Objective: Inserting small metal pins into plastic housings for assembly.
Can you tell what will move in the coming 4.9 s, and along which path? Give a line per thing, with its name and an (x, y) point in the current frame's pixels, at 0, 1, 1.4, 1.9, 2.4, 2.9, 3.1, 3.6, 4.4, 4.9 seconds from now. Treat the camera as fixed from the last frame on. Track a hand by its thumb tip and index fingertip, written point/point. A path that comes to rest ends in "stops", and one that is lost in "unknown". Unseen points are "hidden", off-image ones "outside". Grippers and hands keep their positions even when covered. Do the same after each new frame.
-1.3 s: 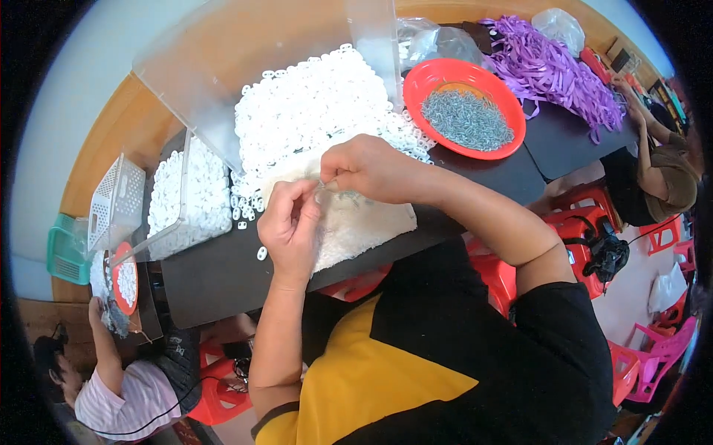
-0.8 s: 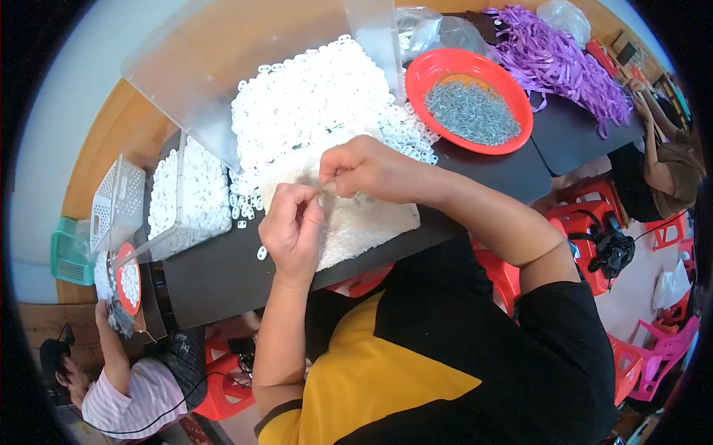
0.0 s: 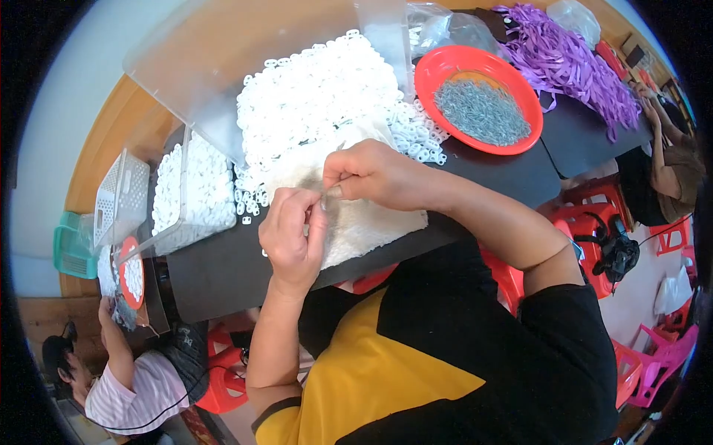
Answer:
left hand: (317, 204)/(316, 196) (308, 200)/(316, 203) (314, 202)/(320, 206) (313, 208)/(315, 199) (336, 191)/(335, 188) (375, 223)/(372, 216) (381, 227)/(381, 220) (445, 413)/(468, 395) (357, 343)/(357, 315) (333, 214)/(327, 206)
right hand: (339, 195)/(334, 189) (332, 202)/(326, 193) (336, 198)/(328, 187) (347, 171)/(340, 166) (353, 163)/(351, 161) (371, 168)/(365, 166) (386, 173)/(378, 168) (372, 185)/(367, 184) (342, 198)/(338, 193) (341, 202)/(320, 187)

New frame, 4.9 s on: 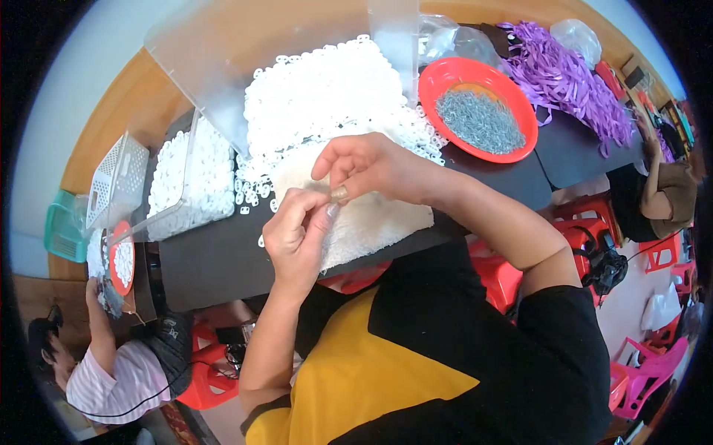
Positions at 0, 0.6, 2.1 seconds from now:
left hand: (332, 207)/(327, 199) (326, 206)/(323, 206) (321, 194)/(319, 197)

